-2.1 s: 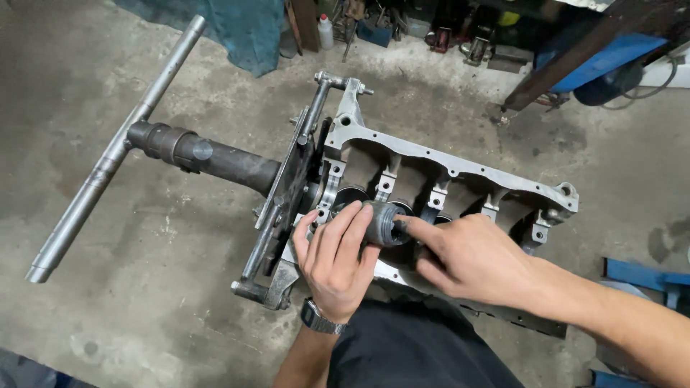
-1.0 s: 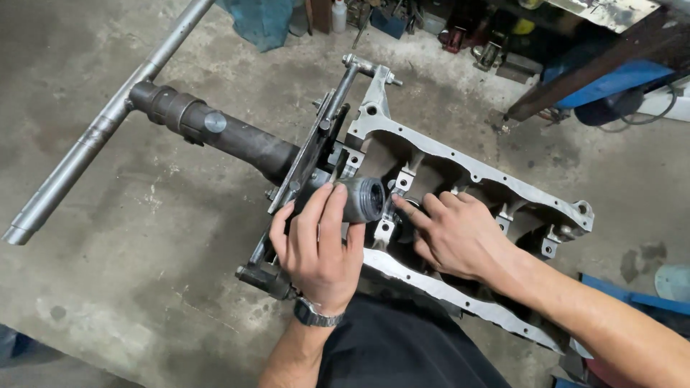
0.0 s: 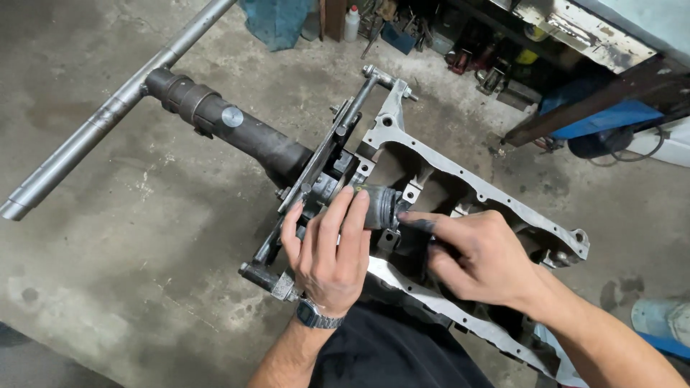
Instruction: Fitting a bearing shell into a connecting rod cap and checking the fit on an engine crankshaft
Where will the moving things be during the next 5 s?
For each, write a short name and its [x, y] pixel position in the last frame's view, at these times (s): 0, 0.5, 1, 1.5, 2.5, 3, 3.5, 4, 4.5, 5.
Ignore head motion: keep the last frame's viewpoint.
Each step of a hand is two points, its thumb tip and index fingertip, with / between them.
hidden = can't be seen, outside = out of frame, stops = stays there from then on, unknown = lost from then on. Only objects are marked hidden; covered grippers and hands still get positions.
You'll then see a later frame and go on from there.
small grey jar of assembly grease: [376, 208] [382, 211] [379, 211] [376, 211] [384, 209] [382, 212] [375, 215] [370, 235] [299, 224] [296, 231]
left hand: [361, 211]/[363, 193] [366, 214]/[375, 198] [362, 215]/[370, 198] [359, 215]/[367, 196] [367, 214]/[373, 195] [363, 217]/[367, 197] [364, 215]/[357, 195] [341, 226]/[352, 217] [289, 221]/[271, 209] [278, 232]/[268, 213]
right hand: [437, 252]/[409, 227] [402, 257]/[389, 244] [437, 240]/[407, 209] [422, 241]/[421, 232] [421, 250]/[415, 245] [447, 234]/[417, 199] [455, 226]/[429, 197] [408, 273]/[389, 258] [406, 220]/[372, 186] [387, 200]/[352, 178]

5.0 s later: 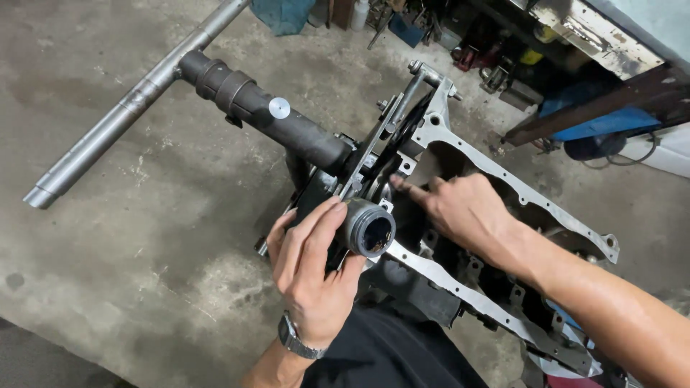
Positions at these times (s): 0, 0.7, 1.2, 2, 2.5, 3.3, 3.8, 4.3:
small grey jar of assembly grease: [367, 227] [368, 206] [369, 201] [366, 200] [363, 203] [366, 205] [374, 203] [365, 205]
left hand: [343, 228]/[342, 209] [349, 202]/[354, 181] [337, 199]/[356, 183] [345, 196]/[348, 181] [360, 205]/[341, 180] [375, 220]/[339, 185] [384, 221]/[349, 184] [378, 221]/[345, 186]
right hand: [427, 197]/[392, 173] [450, 232]/[419, 222] [452, 242]/[423, 206] [416, 222]/[401, 200] [437, 189]/[416, 155] [422, 217]/[394, 185] [419, 207]/[419, 210] [418, 201]/[398, 179]

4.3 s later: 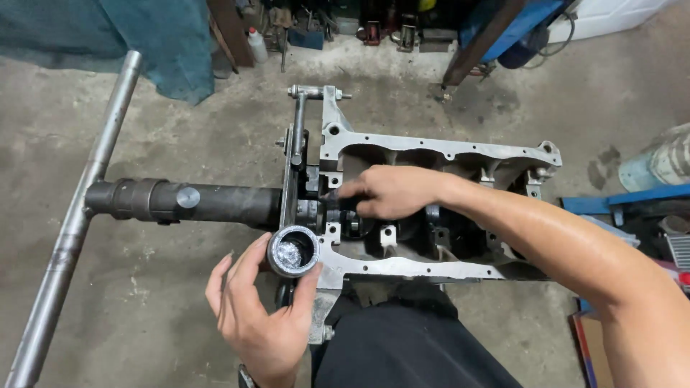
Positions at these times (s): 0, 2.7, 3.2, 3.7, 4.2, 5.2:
small grey jar of assembly grease: [293, 251] [639, 147] [584, 36] outside outside outside
left hand: [316, 256]/[263, 247] [669, 160]/[639, 149] [619, 19]/[594, 24] outside outside outside
right hand: [359, 208]/[334, 195] [636, 175]/[635, 145] [588, 55]/[589, 14] outside outside outside

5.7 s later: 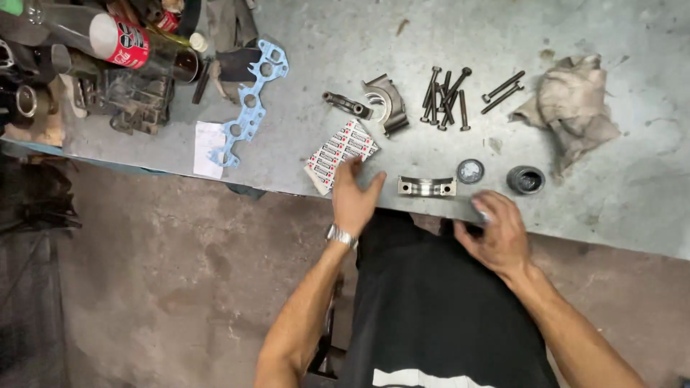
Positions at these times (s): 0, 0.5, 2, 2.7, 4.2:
stack of steel bearing caps: [385, 105] [396, 104] [401, 121] [418, 106] hidden
left hand: [385, 170]/[363, 157] [398, 133]/[403, 76] [388, 145]/[416, 122] [445, 137]/[448, 100] outside
right hand: [460, 216]/[474, 197] [441, 207]/[486, 186] [422, 220]/[472, 213] outside outside

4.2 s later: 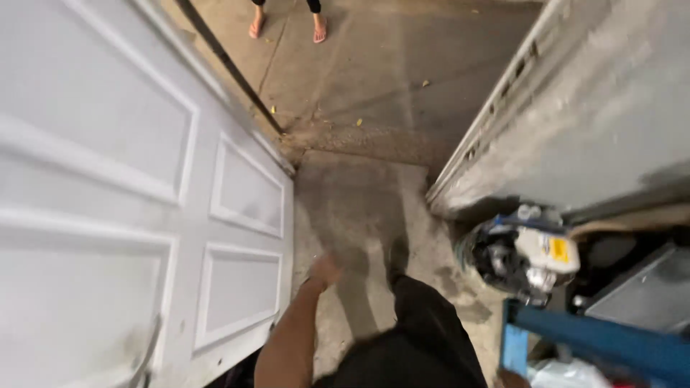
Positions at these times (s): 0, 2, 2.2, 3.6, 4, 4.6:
left hand: [349, 270]/[336, 266] [310, 58]/[304, 64] [347, 98]/[343, 100] outside unknown
right hand: [489, 345]/[495, 343] [365, 243]/[378, 254] [358, 211]/[367, 229] outside outside outside

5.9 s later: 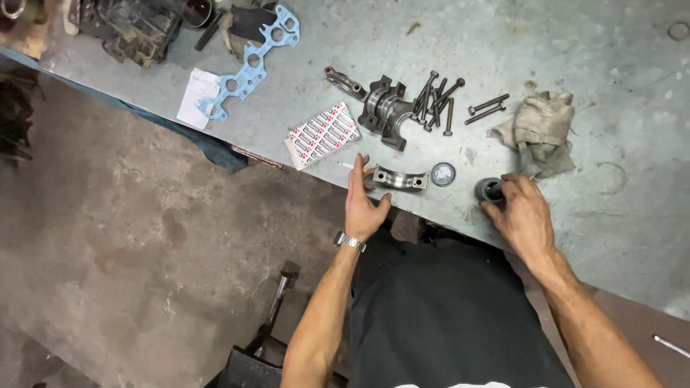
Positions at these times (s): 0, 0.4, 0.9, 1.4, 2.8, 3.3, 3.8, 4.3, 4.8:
small grey jar of assembly grease: [491, 191] [490, 183] [490, 183] [490, 183] [488, 182] [479, 177] stops
cigarette: [353, 167] [351, 156] [411, 142] stops
left hand: [387, 197]/[356, 154] [371, 204]/[363, 152] [376, 202]/[420, 152] [373, 202]/[416, 151] [373, 201]/[416, 153] [373, 204]/[416, 153] stops
right hand: [487, 207]/[500, 193] [428, 216]/[435, 202] [389, 215]/[397, 199] [381, 211]/[388, 200] [472, 193]/[487, 195] [448, 206]/[463, 192] [383, 217]/[389, 201] [386, 216]/[387, 201] [418, 201]/[404, 178]

